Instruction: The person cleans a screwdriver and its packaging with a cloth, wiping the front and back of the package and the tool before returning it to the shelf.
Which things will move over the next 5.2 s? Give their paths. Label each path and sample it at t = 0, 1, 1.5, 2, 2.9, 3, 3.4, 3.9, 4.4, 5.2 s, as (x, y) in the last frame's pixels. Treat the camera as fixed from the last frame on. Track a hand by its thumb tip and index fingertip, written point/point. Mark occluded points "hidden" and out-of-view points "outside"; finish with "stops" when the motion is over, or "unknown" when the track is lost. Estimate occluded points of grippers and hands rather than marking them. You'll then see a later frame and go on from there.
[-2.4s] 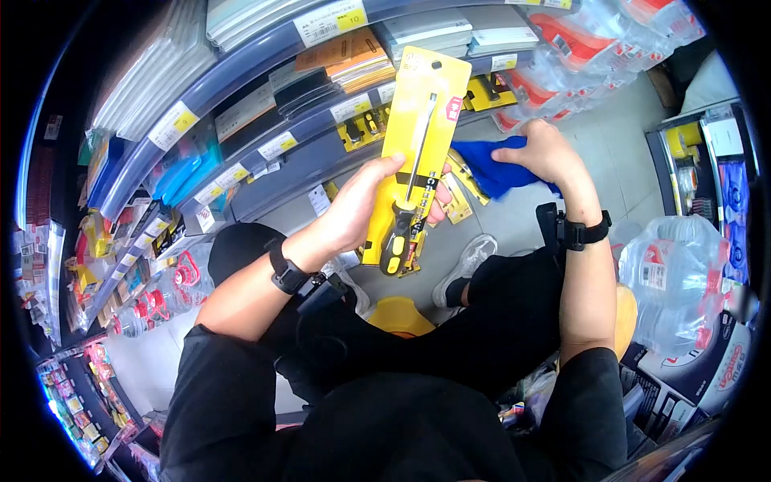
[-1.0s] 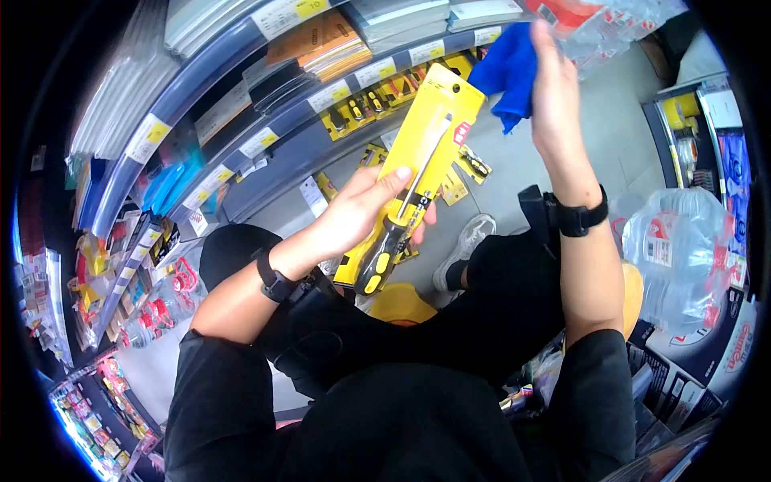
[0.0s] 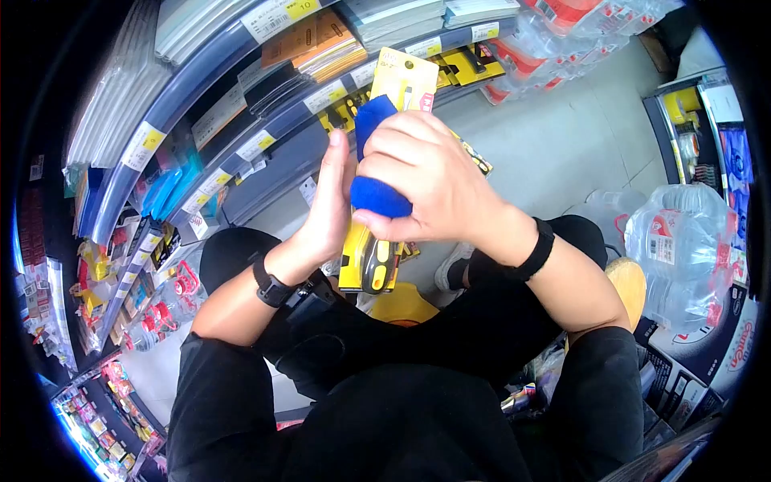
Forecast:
screwdriver in yellow and white card package: (385, 171) (367, 166) (351, 170) (355, 159) (389, 179) (394, 184) (419, 175) (385, 171) (372, 183) (381, 153)
blue cloth: (378, 163) (425, 189) (446, 113) (450, 100) (416, 106) (428, 100) (483, 71) (470, 84) (396, 141) (342, 236)
left hand: (334, 129)/(398, 149) (356, 127)/(377, 132) (327, 104)/(381, 108) (323, 110)/(389, 114) (401, 195)/(415, 158) (403, 211)/(424, 160) (403, 231)/(443, 177) (348, 129)/(407, 137) (355, 138)/(397, 142) (317, 107)/(396, 127)
right hand: (364, 216)/(375, 176) (411, 127)/(404, 144) (489, 67)/(440, 71) (490, 74)/(441, 64) (390, 136)/(397, 59) (407, 108)/(422, 46) (461, 45)/(464, 49) (451, 64)/(475, 35) (378, 139)/(389, 101) (360, 257)/(335, 224)

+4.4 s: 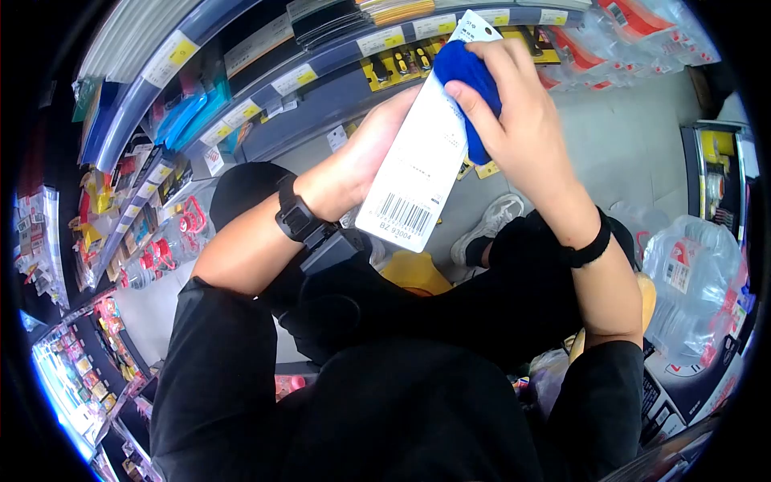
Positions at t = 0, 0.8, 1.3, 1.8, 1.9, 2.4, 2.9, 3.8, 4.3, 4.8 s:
screwdriver in yellow and white card package: (430, 135) (448, 105) (426, 141) (422, 111) (418, 105) (381, 71) (386, 76) (456, 107) (451, 115) (434, 88)
blue cloth: (472, 94) (395, 184) (467, 108) (389, 198) (395, 195) (491, 113) (414, 172) (571, 61) (496, 93) (420, 190)
left hand: (422, 83)/(464, 98) (391, 38)/(465, 82) (414, 64)/(466, 88) (404, 56)/(439, 74) (396, 52)/(432, 64) (355, 23)/(412, 32) (352, 32)/(394, 35) (465, 110)/(465, 100) (407, 50)/(470, 83) (390, 30)/(452, 53)
right hand: (454, 88)/(471, 52) (408, 212)/(393, 169) (451, 108)/(463, 68) (399, 234)/(383, 191) (409, 225)/(402, 200) (480, 124)/(487, 79) (425, 192)/(425, 172) (555, 61)/(577, 31) (485, 105)/(498, 63) (429, 224)/(417, 184)

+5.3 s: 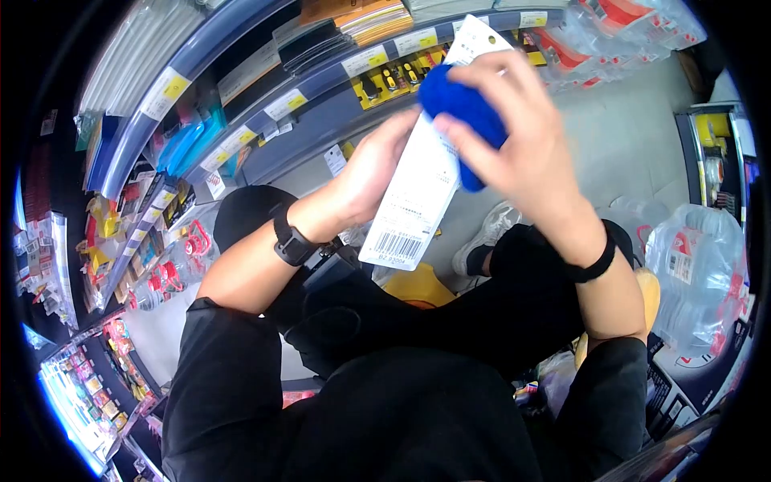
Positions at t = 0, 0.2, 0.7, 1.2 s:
screwdriver in yellow and white card package: (429, 151) (421, 118) (430, 152) (391, 123)
blue cloth: (464, 118) (392, 201) (491, 95) (425, 150)
left hand: (410, 108)/(450, 118) (391, 82)/(435, 94) (420, 126)/(455, 145) (374, 79)/(421, 90)
right hand: (453, 124)/(461, 80) (405, 234)/(386, 195) (475, 94)/(487, 56) (422, 172)/(420, 125)

